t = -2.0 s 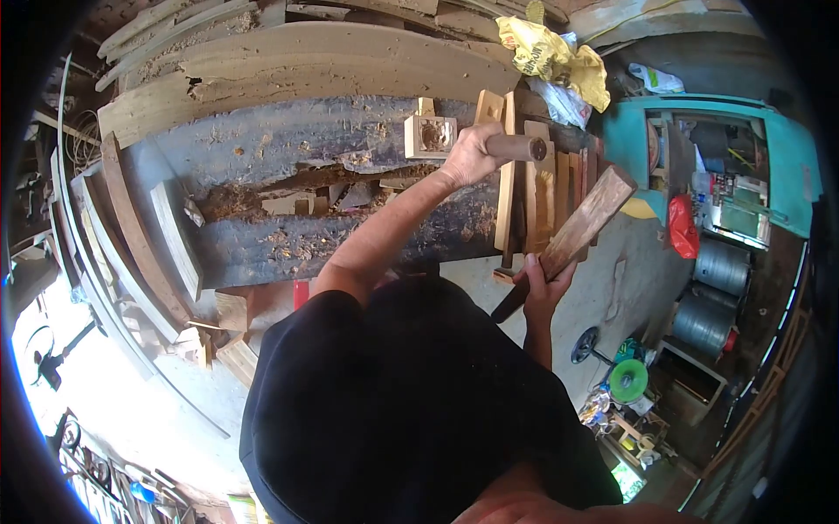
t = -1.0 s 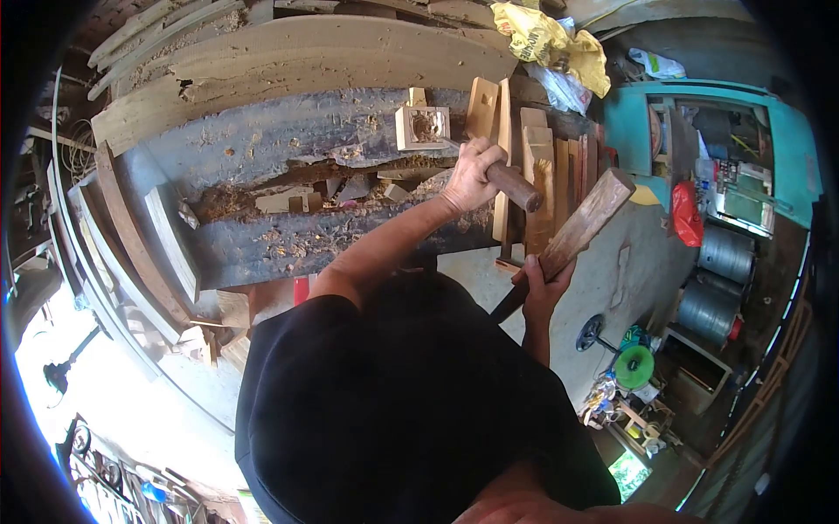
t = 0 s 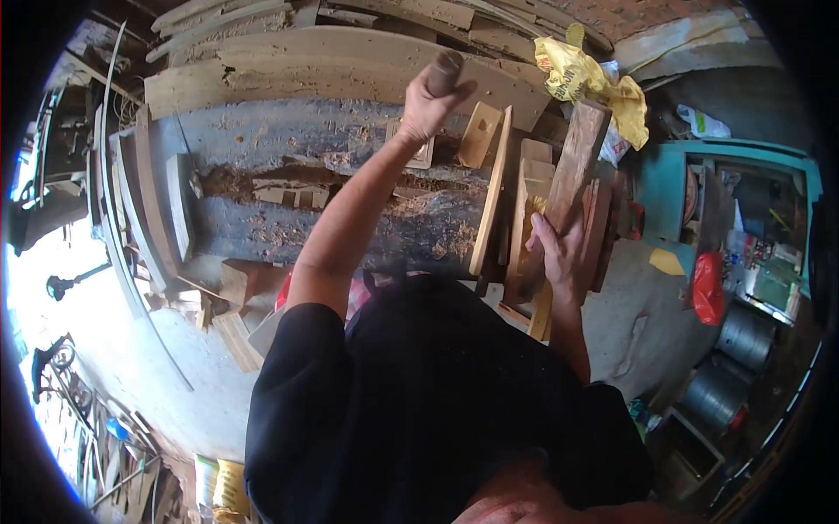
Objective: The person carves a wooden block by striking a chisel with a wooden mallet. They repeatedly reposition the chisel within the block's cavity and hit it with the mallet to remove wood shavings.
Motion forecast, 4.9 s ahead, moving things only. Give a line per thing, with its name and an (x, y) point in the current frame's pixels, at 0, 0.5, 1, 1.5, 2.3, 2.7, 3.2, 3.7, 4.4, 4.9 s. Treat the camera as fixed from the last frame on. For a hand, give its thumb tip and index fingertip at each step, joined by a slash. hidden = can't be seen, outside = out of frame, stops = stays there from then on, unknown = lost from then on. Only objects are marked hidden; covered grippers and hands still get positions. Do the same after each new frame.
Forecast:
wooden-handled chisel: (434, 92) (442, 84) (439, 80) (441, 83) (447, 88) (448, 85) (440, 80) (408, 75) (420, 97) (411, 86)
long wooden mallet: (566, 190) (564, 164) (546, 150) (538, 152) (565, 121) (550, 118) (478, 117) (474, 219) (495, 197) (477, 142)
left hand: (475, 91)/(455, 85) (478, 87)/(459, 88) (474, 86)/(455, 86) (470, 97)/(455, 96) (472, 108)/(456, 102) (469, 107)/(455, 100) (460, 98)/(447, 92) (443, 85)/(427, 78) (451, 107)/(430, 106) (440, 100)/(425, 98)
right hand: (536, 216)/(554, 195) (533, 186)/(550, 169) (524, 170)/(540, 158) (522, 169)/(545, 151) (539, 69)/(581, 37) (497, 107)/(533, 93) (467, 124)/(517, 104) (458, 237)/(486, 224) (470, 222)/(509, 199) (446, 167)/(507, 133)

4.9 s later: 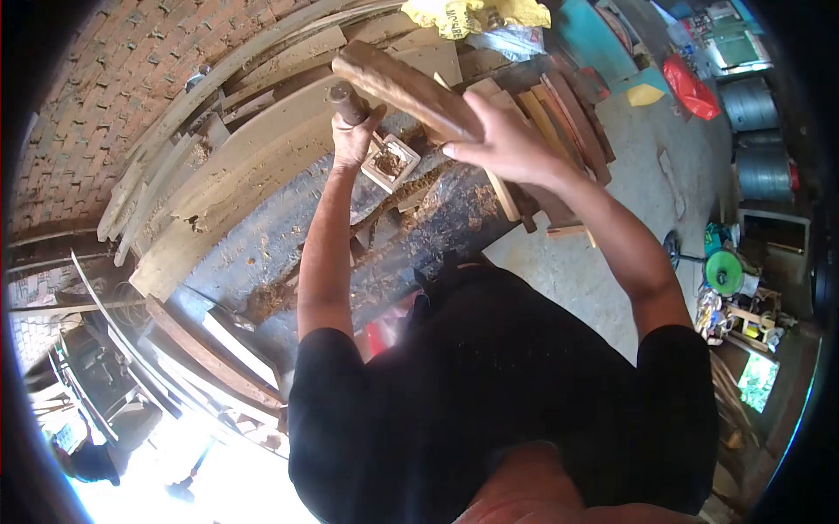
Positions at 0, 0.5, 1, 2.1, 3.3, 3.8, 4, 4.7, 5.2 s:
wooden-handled chisel: (357, 115) (365, 111) (361, 110) (371, 116) (343, 116) (353, 120) (357, 122) (334, 131) (339, 134)
long wooden mallet: (446, 115) (447, 110) (459, 112) (478, 57) (451, 129) (473, 110) (441, 91) (446, 135) (469, 151)
left hand: (386, 108)/(374, 116) (393, 105)/(379, 113) (390, 104)/(373, 116) (397, 113)/(383, 115) (369, 102)/(358, 113) (378, 108)/(364, 117) (382, 110)/(368, 119) (357, 115)/(346, 122) (361, 119)/(349, 125)
right hand: (441, 149)/(460, 93) (438, 136)/(459, 109) (443, 137)/(462, 111) (393, 75)/(413, 11) (443, 162)/(463, 131) (401, 114)/(422, 17) (392, 134)/(418, 80) (444, 170)/(465, 123) (468, 188)/(484, 147)

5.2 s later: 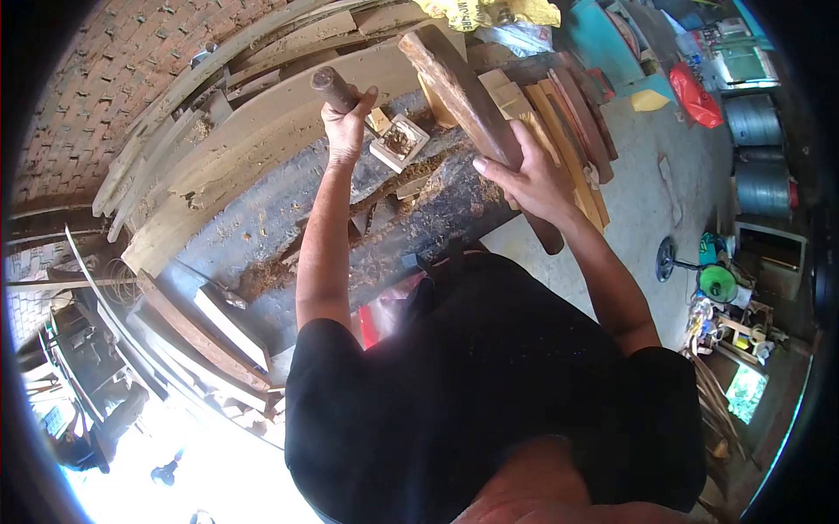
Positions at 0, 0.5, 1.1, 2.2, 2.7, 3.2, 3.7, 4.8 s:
wooden-handled chisel: (349, 106) (342, 128) (384, 153) (483, 147) (476, 136) (474, 127) (460, 130) (400, 143)
long wooden mallet: (481, 127) (481, 179) (484, 192) (510, 208) (518, 203) (643, 172) (541, 155) (535, 197)
left hand: (373, 93)/(360, 98) (362, 110)/(350, 112) (399, 165)/(359, 155) (493, 152)/(493, 138) (487, 139)/(485, 126) (483, 126)/(483, 118) (471, 134)/(472, 126) (400, 149)/(396, 135)
right hand: (479, 162)/(496, 125) (479, 201)/(498, 175) (476, 207)/(490, 187) (507, 233)/(517, 216) (515, 231)/(525, 215) (580, 184)/(594, 164) (554, 191)/(560, 173) (526, 227)/(537, 219)

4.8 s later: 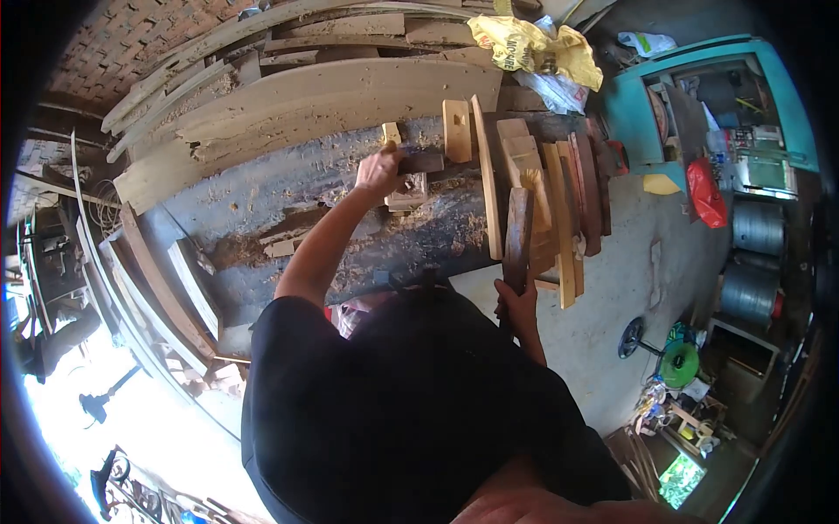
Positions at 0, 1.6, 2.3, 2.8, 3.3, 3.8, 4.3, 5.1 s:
wooden-handled chisel: (404, 165) (431, 213) (423, 170) (403, 147) (430, 214) (428, 213) (425, 217) (433, 189)
long wooden mallet: (515, 255) (479, 269) (515, 264) (512, 278) (510, 279) (482, 276) (478, 274) (515, 276)
left hand: (402, 171)/(402, 156) (433, 230)/(439, 214) (442, 180)/(440, 160) (434, 147)/(419, 153) (455, 218)/(440, 209) (452, 215)/(437, 203) (448, 221)/(434, 212) (446, 192)/(442, 182)
right hand: (497, 282)/(510, 276) (463, 307)/(483, 287) (488, 289)/(507, 280) (491, 307)/(509, 288) (483, 307)/(504, 295) (450, 299)/(481, 287) (449, 294)/(479, 279) (474, 298)/(510, 279)

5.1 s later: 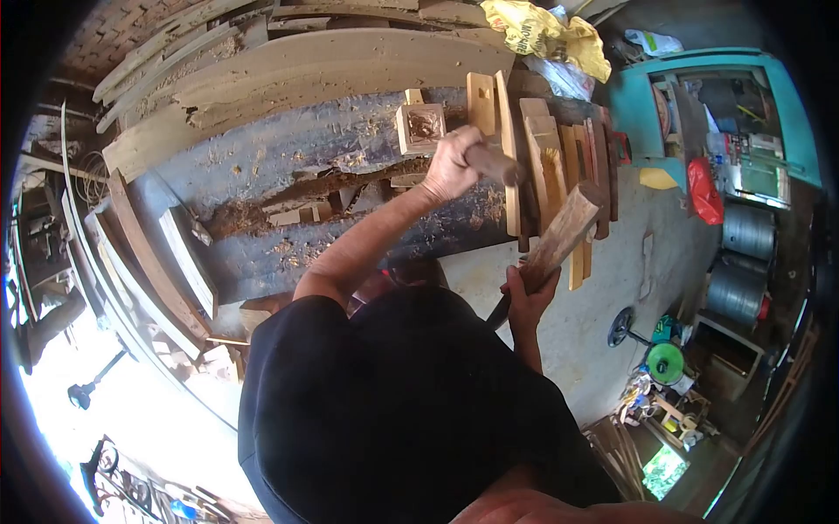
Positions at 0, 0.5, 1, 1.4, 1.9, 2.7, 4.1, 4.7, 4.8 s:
wooden-handled chisel: (472, 155) (474, 172) (471, 176) (467, 164) (473, 174) (429, 65) (477, 182) (459, 175) (455, 177)
long wooden mallet: (551, 249) (557, 247) (630, 341) (610, 284) (576, 252) (524, 221) (552, 247) (609, 314) (560, 298)
left hand: (485, 158)/(483, 147) (489, 177)/(486, 164) (490, 179)/(479, 167) (482, 166)/(471, 155) (485, 176)/(476, 162) (459, 69)/(446, 71) (478, 186)/(487, 169) (475, 179)/(462, 164) (471, 184)/(459, 169)
right hand: (511, 269)/(543, 253) (517, 266)/(545, 250) (562, 305)/(571, 286) (528, 276)/(564, 254) (509, 277)/(549, 250) (487, 250)/(513, 238) (510, 271)/(542, 255) (527, 294)/(551, 282) (502, 287)/(513, 280)

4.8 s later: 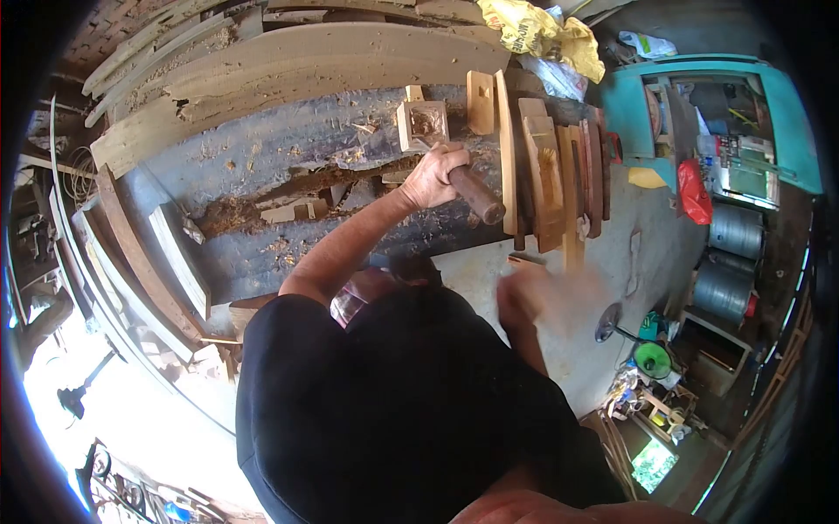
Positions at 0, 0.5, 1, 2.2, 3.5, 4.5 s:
wooden-handled chisel: (460, 177) (475, 170) (479, 167) (466, 171) (492, 172) (483, 167)
long wooden mallet: (557, 296) (518, 242) (556, 261) (589, 353) (554, 262) (590, 319)
left hand: (476, 184)/(465, 169) (483, 175)/(479, 162) (489, 176)/(493, 165) (472, 177)/(470, 161) (491, 177)/(495, 165) (482, 169)/(487, 159)
right hand: (500, 285)/(512, 278) (484, 264)/(512, 256) (506, 282)/(544, 267) (501, 319)/(527, 289) (508, 283)/(542, 267) (512, 287)/(534, 268)

